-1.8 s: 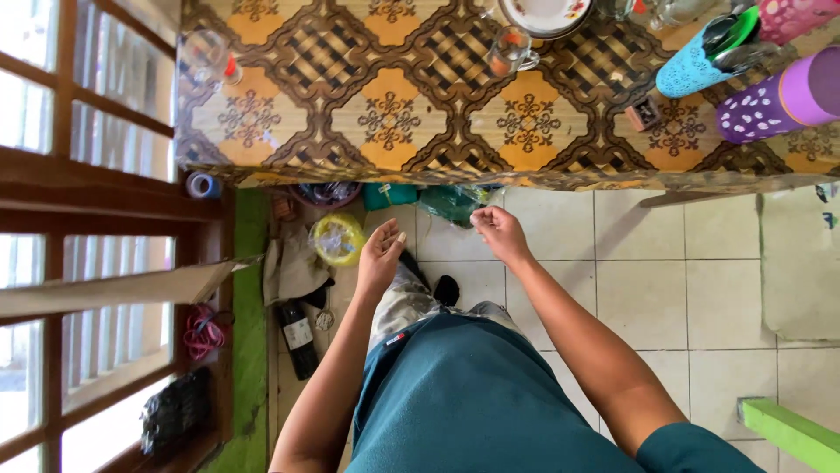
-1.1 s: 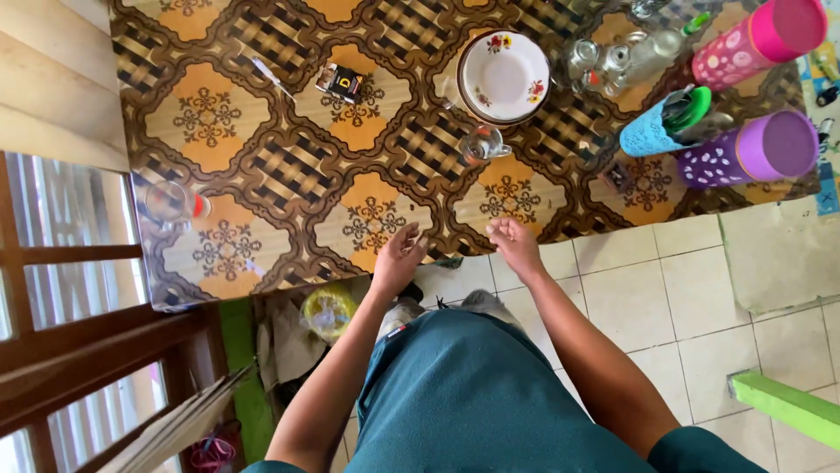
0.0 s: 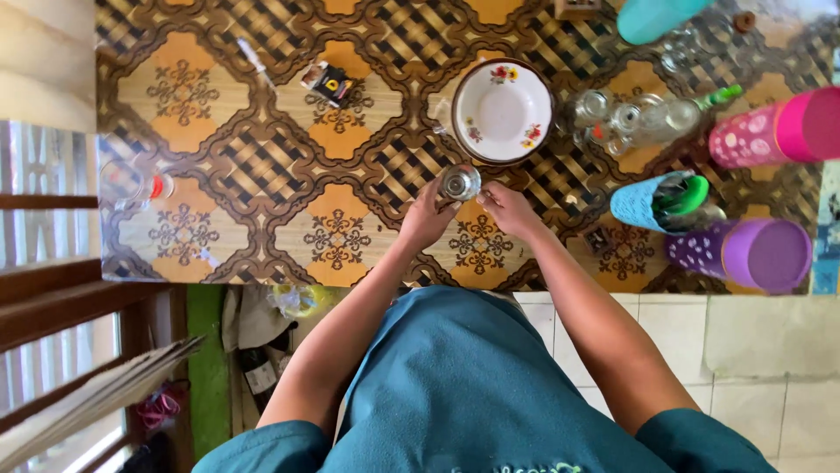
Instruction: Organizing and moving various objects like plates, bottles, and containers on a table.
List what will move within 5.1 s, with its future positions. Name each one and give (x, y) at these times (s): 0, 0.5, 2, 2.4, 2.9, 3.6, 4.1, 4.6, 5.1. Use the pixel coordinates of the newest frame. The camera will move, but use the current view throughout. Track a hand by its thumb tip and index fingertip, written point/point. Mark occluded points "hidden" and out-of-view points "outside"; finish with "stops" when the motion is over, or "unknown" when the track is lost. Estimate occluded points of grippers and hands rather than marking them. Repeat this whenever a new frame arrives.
clear glass mug with orange print: (459, 184) (389, 196) (189, 196) (147, 152) stops
stack of floral plates: (503, 112) (503, 112) (503, 112) (503, 112) (503, 112) (503, 112) (484, 103) (481, 108) (481, 157)
left hand: (457, 207)/(438, 176) (399, 216)/(376, 189) (240, 243)/(215, 232) (259, 234)/(240, 221) (304, 218)/(290, 199) (420, 154)/(406, 130) (451, 98)/(435, 65) (444, 97)/(434, 68) (447, 147)/(434, 121)
right hand: (478, 197)/(481, 195) (420, 205)/(421, 202) (245, 203)/(253, 192) (280, 209)/(285, 204) (344, 200)/(347, 201) (487, 175)/(489, 173) (504, 146)/(511, 149) (503, 146)/(516, 147) (506, 194)/(512, 190)

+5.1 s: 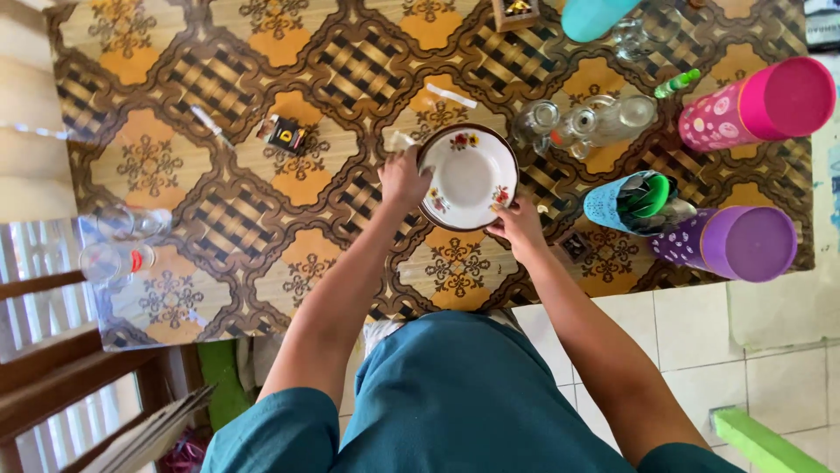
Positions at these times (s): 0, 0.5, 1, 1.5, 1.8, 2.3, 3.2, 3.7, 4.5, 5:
clear glass mug with orange print: (133, 222) (133, 222) (133, 222) (133, 222) (133, 222) (133, 222) (210, 310) (194, 302) (152, 280) (152, 280)
stack of floral plates: (466, 176) (377, 275) (261, 384) (209, 434) (190, 443) stops
glass mug with red logo: (117, 261) (117, 261) (117, 261) (117, 261) (117, 261) (117, 261) (207, 340) (195, 340) (142, 323) (142, 323)
left hand: (431, 170)/(413, 147) (370, 252)/(352, 237) (284, 341)/(260, 333) (240, 391)/(217, 387) (225, 399)/(202, 396) (227, 398)/(212, 394) (207, 370)/(149, 366) (210, 361)/(137, 361) (251, 325)/(212, 311) (395, 281)/(378, 255)
right hand: (498, 205)/(504, 198) (446, 253)/(447, 242) (358, 306)/(355, 296) (311, 343)/(311, 331) (291, 356)/(293, 342) (287, 350)/(297, 338) (230, 314)/(237, 312) (230, 309)/(239, 293) (327, 288)/(337, 269) (446, 268)/(452, 255)

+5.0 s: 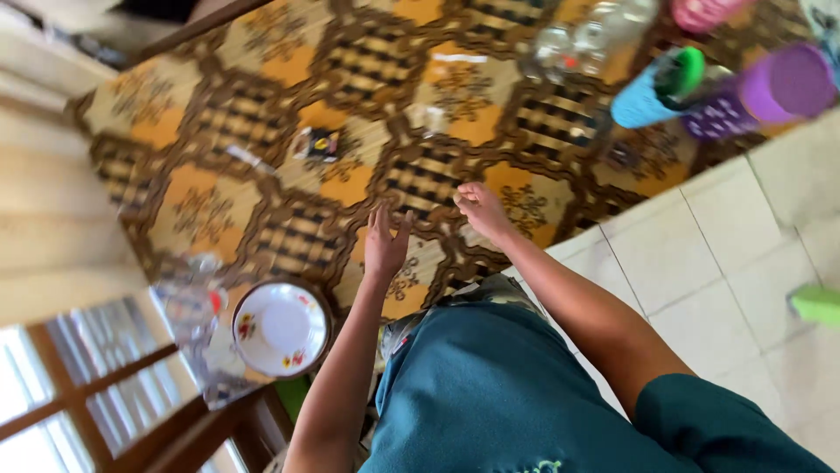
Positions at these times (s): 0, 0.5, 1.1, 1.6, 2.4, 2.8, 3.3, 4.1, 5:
blue cutlery holder with utensils: (660, 89) (660, 89) (660, 89) (660, 89) (669, 87) (684, 81) (682, 78) (626, 89) (481, 156)
left hand: (409, 217)/(386, 202) (502, 196)/(492, 177) (584, 167)/(574, 143) (620, 129)/(600, 87) (640, 109)/(633, 66) (649, 108)/(649, 63) (647, 106)/(640, 60) (594, 121)/(578, 72) (469, 185)/(439, 154)
right hand: (456, 197)/(460, 188) (545, 198)/(549, 191) (608, 187)/(612, 184) (634, 148)/(666, 138) (633, 119)/(675, 92) (640, 114)/(682, 89) (637, 116)/(680, 84) (595, 131)/(622, 92) (486, 187)/(486, 150)

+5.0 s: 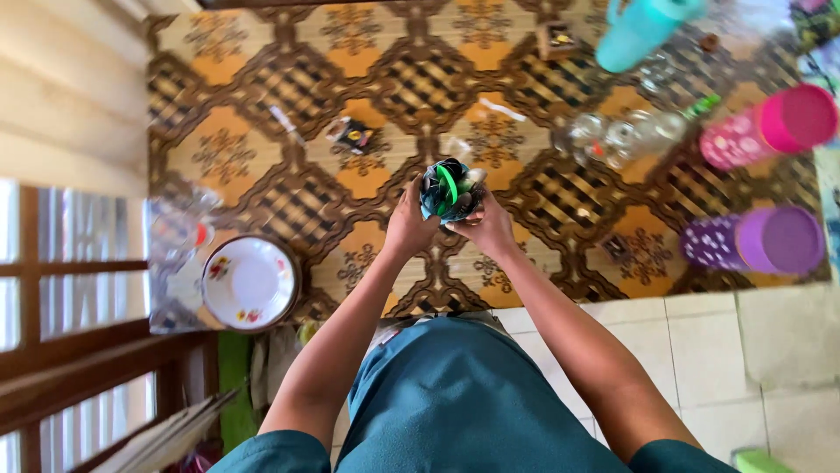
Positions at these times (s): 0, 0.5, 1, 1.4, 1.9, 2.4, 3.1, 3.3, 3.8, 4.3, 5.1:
blue cutlery holder with utensils: (450, 192) (319, 210) (257, 214) (213, 208) (169, 207) (147, 211) (126, 162) stops
left hand: (435, 215)/(418, 174) (329, 235)/(302, 203) (281, 238)/(248, 210) (239, 228)/(215, 206) (185, 225)/(167, 204) (172, 232)/(136, 215) (194, 238)/(159, 217) (249, 242)/(221, 216) (343, 241)/(331, 211) (410, 233)/(408, 203) (518, 165)/(515, 134)
right hand: (448, 224)/(465, 189) (350, 238)/(352, 201) (297, 237)/(298, 202) (257, 230)/(255, 193) (215, 227)/(213, 192) (195, 228)/(190, 189) (287, 239)/(293, 209) (316, 236)/(327, 206) (394, 232)/(414, 206) (485, 235)/(510, 220) (553, 165)/(570, 154)

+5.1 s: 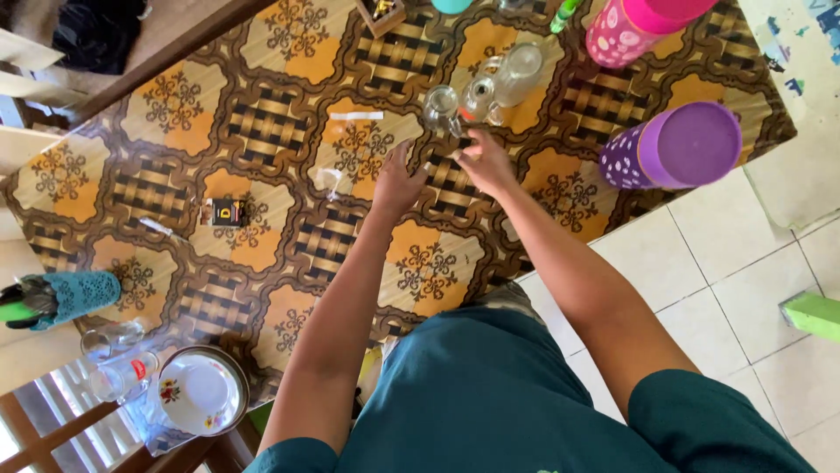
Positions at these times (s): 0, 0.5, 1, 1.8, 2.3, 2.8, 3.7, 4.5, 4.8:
plain clear glass mug: (442, 105) (436, 114) (433, 119) (391, 213) (348, 288) (269, 308) (208, 348) (172, 331) (172, 331)
left hand: (426, 166)/(409, 139) (436, 126)/(420, 92) (435, 133)/(417, 100) (397, 203)/(371, 201) (349, 264)/(337, 277) (256, 345)/(255, 342) (251, 415)/(246, 403) (265, 395)/(261, 380) (294, 350)/(284, 339)
right hand: (457, 152)/(471, 129) (445, 142)/(447, 138) (445, 145)/(444, 144) (408, 201)/(414, 211) (369, 280)/(372, 277) (296, 304)/(306, 310) (232, 345)/(239, 348) (269, 328)/(275, 326) (316, 294)/(322, 295)

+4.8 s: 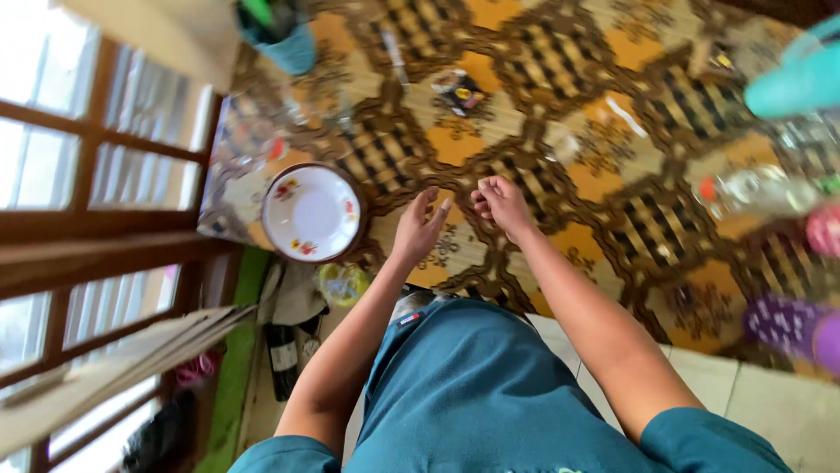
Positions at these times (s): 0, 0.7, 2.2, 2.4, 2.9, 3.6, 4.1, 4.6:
glass mug with red logo: (726, 191) (726, 191) (717, 171) (716, 172) (659, 162) (501, 173) (410, 179) (391, 179)
left hand: (449, 205)/(436, 189) (636, 206)/(620, 184) (680, 212)/(667, 196) (670, 213)/(656, 196) (597, 210)/(586, 190) (472, 240)/(457, 224) (436, 246)/(423, 229) (428, 247)/(415, 233)
right hand: (483, 182)/(480, 186) (696, 217)/(704, 220) (721, 190)/(704, 185) (719, 192)/(705, 188) (650, 187)/(641, 185) (505, 193)/(499, 194) (423, 200)/(427, 202) (405, 200)/(409, 201)

